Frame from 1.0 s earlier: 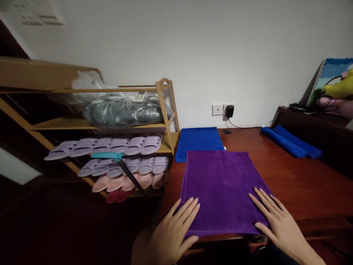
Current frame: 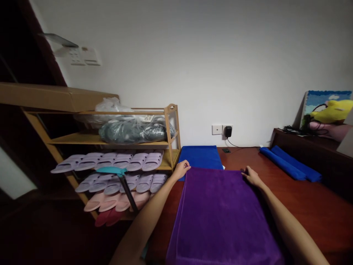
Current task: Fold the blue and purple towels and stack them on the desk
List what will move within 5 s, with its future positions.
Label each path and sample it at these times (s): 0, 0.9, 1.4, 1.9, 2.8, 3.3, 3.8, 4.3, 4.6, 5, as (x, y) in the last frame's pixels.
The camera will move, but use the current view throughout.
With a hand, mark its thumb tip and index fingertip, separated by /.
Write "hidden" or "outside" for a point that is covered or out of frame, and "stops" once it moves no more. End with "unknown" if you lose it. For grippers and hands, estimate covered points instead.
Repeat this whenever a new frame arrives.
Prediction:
purple towel: (222, 212) (222, 212) (221, 214) (221, 214) (199, 214) (203, 220) (207, 221) (194, 220) (192, 205) (172, 192)
left hand: (190, 167)/(190, 167) (191, 168)/(190, 169) (190, 173)/(191, 168) (185, 161)/(187, 164) (172, 167)/(172, 172) (174, 174)/(174, 178) unknown
right hand: (243, 172)/(244, 172) (243, 171)/(243, 173) (244, 176)/(245, 176) (255, 166)/(255, 166) (224, 168)/(225, 170) (230, 174)/(232, 177) (246, 181)/(246, 183) (276, 161)/(276, 159) (278, 145)/(279, 143) (273, 130)/(275, 129)

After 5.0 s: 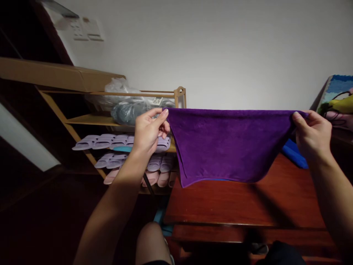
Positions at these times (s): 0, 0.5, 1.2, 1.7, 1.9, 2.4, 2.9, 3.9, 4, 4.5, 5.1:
purple towel: (227, 146) (227, 144) (217, 158) (213, 165) (210, 149) stops
blue towel with white tag: (294, 156) (294, 156) (294, 156) (294, 156) (294, 156) (294, 156) (294, 156) (294, 156) (294, 156) (294, 156) (289, 149)
left hand: (171, 109)/(167, 114) (170, 99)/(167, 104) (187, 122)/(186, 125) unknown
right hand: (292, 114)/(293, 114) (294, 105)/(293, 106) (244, 125)/(245, 129) (231, 137)/(233, 138) (222, 145)/(225, 141) (221, 152)/(223, 146) (220, 167)/(221, 156) (217, 154)/(218, 149) (220, 154)/(221, 149) (244, 151)/(245, 146) (293, 164)/(295, 161)

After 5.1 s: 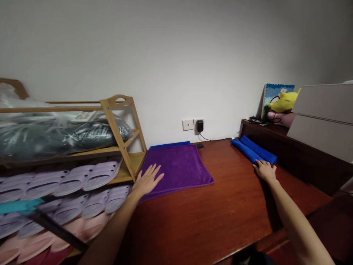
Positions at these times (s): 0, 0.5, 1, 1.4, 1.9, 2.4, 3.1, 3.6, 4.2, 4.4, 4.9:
blue towel with white tag: (248, 152) (247, 179) (243, 188) (223, 203) (224, 235) (211, 240) (191, 221) (178, 227) (182, 227) (190, 225) (188, 226)
left hand: (162, 175)/(160, 166) (159, 174)/(160, 168) (169, 186)/(169, 175) (186, 196)/(189, 188) (208, 237)/(219, 210) (177, 249)/(191, 225) (161, 196)/(176, 188) (160, 192)/(175, 173) (172, 219)/(174, 199) (172, 220)/(175, 199) (180, 242)/(182, 205)
right hand: (255, 164)/(256, 161) (253, 195)/(253, 190) (246, 195)/(253, 195) (243, 221)/(234, 203) (274, 249)/(249, 231) (256, 243)/(238, 225) (229, 253)/(219, 234) outside/(177, 262) (187, 230)/(181, 209) (205, 220)/(197, 200) (190, 242)/(187, 211)

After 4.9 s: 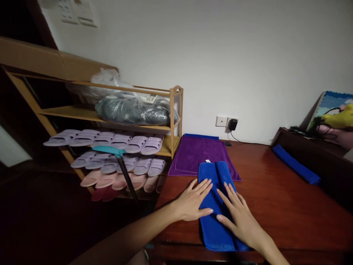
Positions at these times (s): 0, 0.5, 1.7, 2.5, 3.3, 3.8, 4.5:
blue towel with white tag: (220, 203) (220, 202) (228, 205) (231, 204) (236, 207) (235, 205) (245, 205)
right hand: (221, 215)/(219, 191) (220, 217)/(218, 194) (250, 214)/(244, 198) (265, 211)/(258, 197) (246, 174)/(248, 167) (267, 213)/(265, 195) (208, 255)/(207, 229)

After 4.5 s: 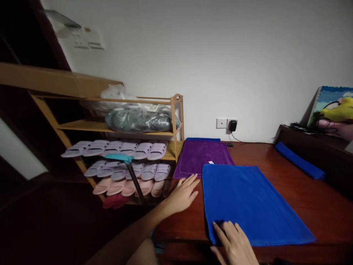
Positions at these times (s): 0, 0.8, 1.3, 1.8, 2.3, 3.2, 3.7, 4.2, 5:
blue towel with white tag: (247, 202) (247, 199) (253, 198) (260, 204) (261, 204) (235, 196) (230, 191) (237, 194) (237, 195)
left hand: (197, 192)/(201, 182) (207, 222)/(210, 228) (223, 236)/(226, 205) (210, 172)/(211, 169) (210, 164)/(207, 164) (180, 155)/(175, 156) (186, 164)/(186, 157) (185, 213)/(192, 192) (191, 214)/(197, 191)
right hand: (213, 249)/(211, 224) (225, 217)/(231, 232) unknown

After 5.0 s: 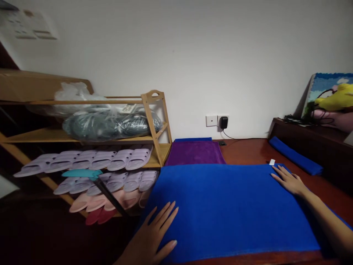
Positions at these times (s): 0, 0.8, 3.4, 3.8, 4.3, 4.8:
blue towel with white tag: (228, 208) (228, 208) (219, 209) (237, 187) (235, 178) (227, 183)
left hand: (173, 240)/(180, 209) (168, 225)/(174, 201) (221, 136)/(217, 140) (196, 124)/(191, 122) (183, 119)/(181, 111) (168, 120)/(173, 121)
right hand: (273, 175)/(273, 167) (284, 181)/(283, 171) unknown

